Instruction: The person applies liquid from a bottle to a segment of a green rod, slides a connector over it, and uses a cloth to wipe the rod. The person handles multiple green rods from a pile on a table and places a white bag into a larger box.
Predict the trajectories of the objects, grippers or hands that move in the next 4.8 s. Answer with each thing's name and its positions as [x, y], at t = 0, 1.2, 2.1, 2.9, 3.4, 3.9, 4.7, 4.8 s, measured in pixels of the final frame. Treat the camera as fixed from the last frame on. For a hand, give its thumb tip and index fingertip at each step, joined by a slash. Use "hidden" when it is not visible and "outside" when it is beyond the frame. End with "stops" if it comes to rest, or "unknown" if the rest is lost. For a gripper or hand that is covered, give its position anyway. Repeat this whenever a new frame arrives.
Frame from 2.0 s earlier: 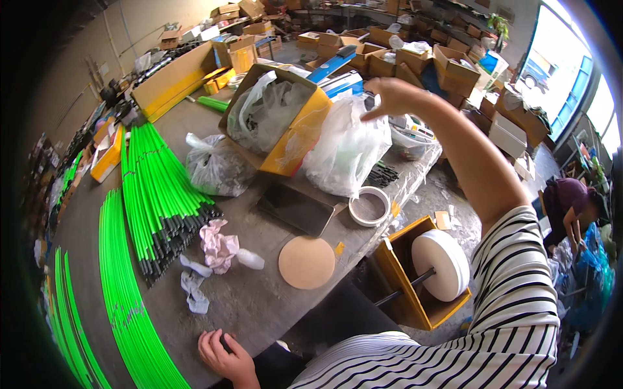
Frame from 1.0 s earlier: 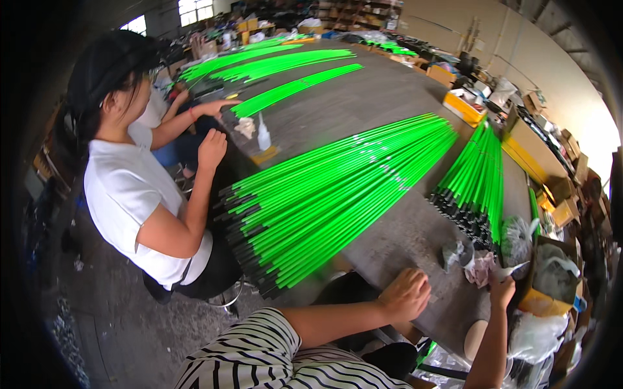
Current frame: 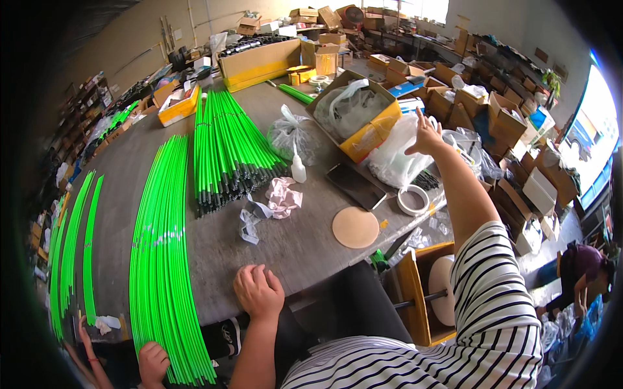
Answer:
white plastic bag of small connectors: [399, 154] [300, 215] [310, 231] [289, 253] [295, 224] [302, 224] [301, 218] [298, 218]
left hand: [268, 272]/[262, 267] [292, 254]/[295, 239] [263, 235]/[260, 227] [243, 263]/[247, 256] [254, 211]/[261, 212] [305, 246]/[280, 211] [321, 246]/[291, 211] [318, 248]/[293, 217]
right hand: [407, 153]/[418, 107] [305, 179]/[300, 188] [334, 193]/[324, 187] [321, 221]/[318, 219] [325, 193]/[322, 197] [305, 237]/[305, 211] [317, 231]/[316, 212] [317, 230]/[315, 213]

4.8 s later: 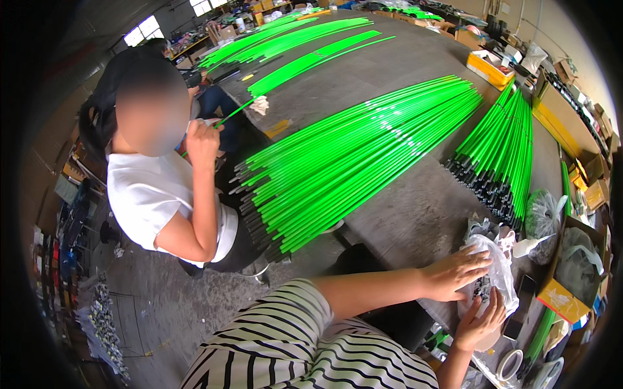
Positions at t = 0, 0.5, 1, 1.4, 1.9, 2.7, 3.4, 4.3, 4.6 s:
green rod with metal sleeve: hidden hidden hidden hidden hidden [428, 255] [416, 263] [419, 235] [422, 230]
small brown cardboard strip: hidden hidden hidden hidden [435, 273] [423, 267] [414, 261] [433, 273] [433, 273]
left hand: [463, 302]/[488, 269] [428, 317]/[448, 297] [354, 307]/[363, 283] [324, 247]/[329, 219] [326, 232]/[326, 226] [384, 277]/[392, 283] [387, 281]/[407, 263] [380, 264]/[395, 246] [383, 261]/[396, 242]
right hand: [482, 297]/[496, 288] [484, 297]/[496, 289] [487, 296]/[497, 288] [480, 300]/[493, 292] [478, 304]/[490, 296] [454, 236]/[436, 242] [423, 260]/[416, 260] [531, 264]/[538, 265] [520, 248]/[528, 252]

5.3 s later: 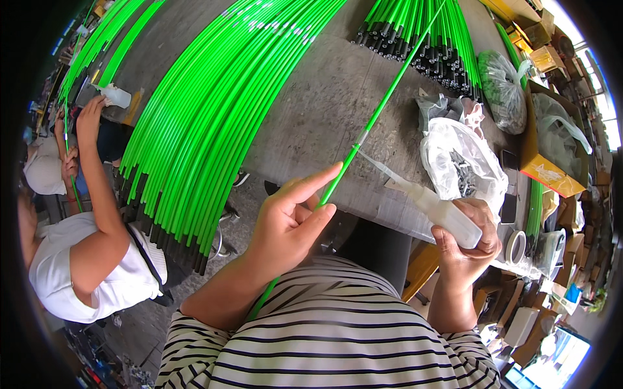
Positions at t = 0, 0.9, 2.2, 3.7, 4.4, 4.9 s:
translucent glue bottle with nozzle: [446, 216] [442, 223] [451, 219] [389, 102] stops
green rod with metal sleeve: [362, 137] [359, 136] [353, 127] [399, 186] [387, 193] [391, 197]
small brown cardboard strip: [394, 184] hidden hidden [396, 163] [389, 176] [391, 180]
left hand: [332, 213]/[334, 168] [328, 214]/[332, 168] [308, 188]/[327, 172] [337, 233]/[361, 248] [344, 234]/[350, 234] [348, 232]/[364, 247]
right hand: [430, 228]/[456, 205] [420, 239]/[452, 211] [438, 226]/[458, 206] [416, 187]/[410, 170] [384, 196]/[385, 192] [403, 202]/[399, 186]

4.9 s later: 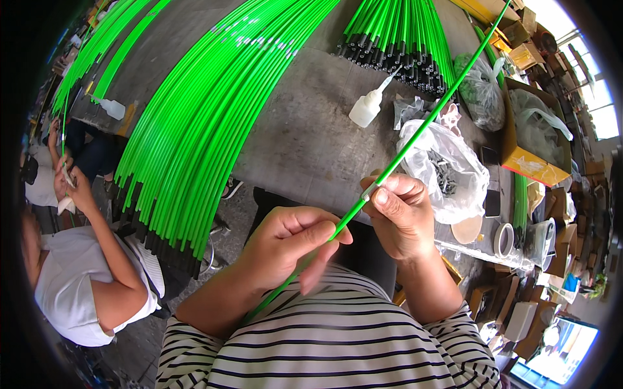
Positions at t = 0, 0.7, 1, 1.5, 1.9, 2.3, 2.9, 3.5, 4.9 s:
green rod with metal sleeve: [370, 192] [371, 191] [381, 206] [384, 207] [346, 173] [330, 175] [324, 165] [305, 154] [365, 167]
crumpled pink cloth: [449, 117] [449, 117] [449, 117] [449, 117] [449, 117] [448, 117] [470, 106] [462, 108] [466, 120]
grey wiping cloth: [411, 110] [411, 110] [411, 110] [411, 110] [411, 110] [411, 110] [411, 110] [411, 110] [346, 169]
small brown cardboard strip: [371, 179] hidden hidden hidden [390, 185] [390, 185] [390, 185] [390, 185] hidden
left hand: [331, 225]/[348, 240] [345, 228]/[341, 221] [346, 228]/[349, 258] [353, 239]/[350, 250] [329, 206]/[329, 218] [310, 208]/[317, 224] [304, 199]/[314, 216] [283, 189]/[298, 211] [340, 208]/[338, 208]
right hand: [381, 196]/[376, 181] [375, 193]/[376, 187] [386, 209]/[382, 201] [386, 209]/[385, 202] [435, 127]/[435, 122] [470, 106]/[470, 107] [475, 120]/[479, 118] [473, 128]/[474, 118] [380, 192]/[380, 185]

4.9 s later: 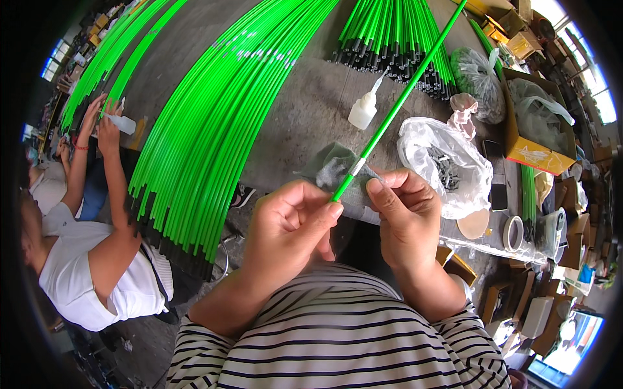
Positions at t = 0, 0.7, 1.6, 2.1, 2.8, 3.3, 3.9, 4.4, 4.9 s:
green rod with metal sleeve: [358, 166] [375, 181] [396, 168] [397, 169] [401, 168] [399, 170] [395, 171] stops
grey wiping cloth: [341, 169] [347, 181] [365, 178] [365, 178] [361, 180] [360, 183] [353, 182] stops
left hand: [337, 207]/[335, 206] [350, 224]/[345, 223] [361, 207]/[360, 221] [362, 215]/[352, 217] [367, 219]/[356, 222] [363, 219]/[351, 223] [357, 222]/[345, 223] [358, 224]/[344, 227] [358, 224]/[349, 222]
right hand: [374, 189]/[374, 182] [375, 198]/[388, 200] [398, 181]/[407, 178] [396, 183]/[410, 182] [399, 183]/[413, 184] [399, 182]/[414, 183] [396, 182]/[411, 179] [399, 182]/[411, 178] [400, 177]/[411, 174]

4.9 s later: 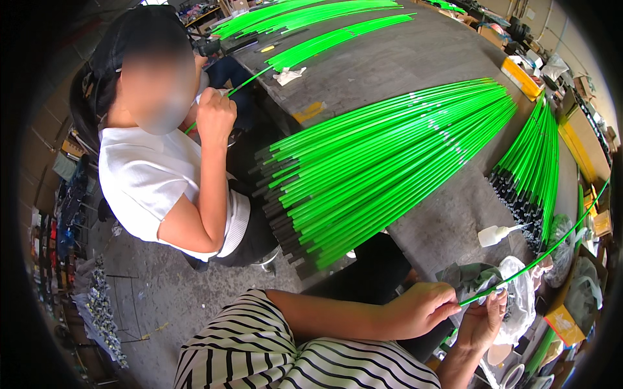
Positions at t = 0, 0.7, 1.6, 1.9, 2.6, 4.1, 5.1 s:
green rod with metal sleeve: [497, 286] [491, 273] [480, 275] [497, 291] [454, 300] hidden hidden
grey wiping cloth: [472, 280] [470, 270] [479, 259] stops
left hand: [457, 310]/[451, 305] [437, 305]/[430, 300] [434, 292]/[430, 310] [454, 310]/[445, 325] [411, 317]/[396, 324] [439, 130]/[433, 120] [381, 242]/[378, 248]
right hand: [494, 294]/[499, 295] [487, 286]/[494, 290] [485, 278]/[479, 275] [501, 292]/[496, 296] [440, 313]/[442, 292] [466, 307]/[466, 323] [475, 301]/[470, 314]

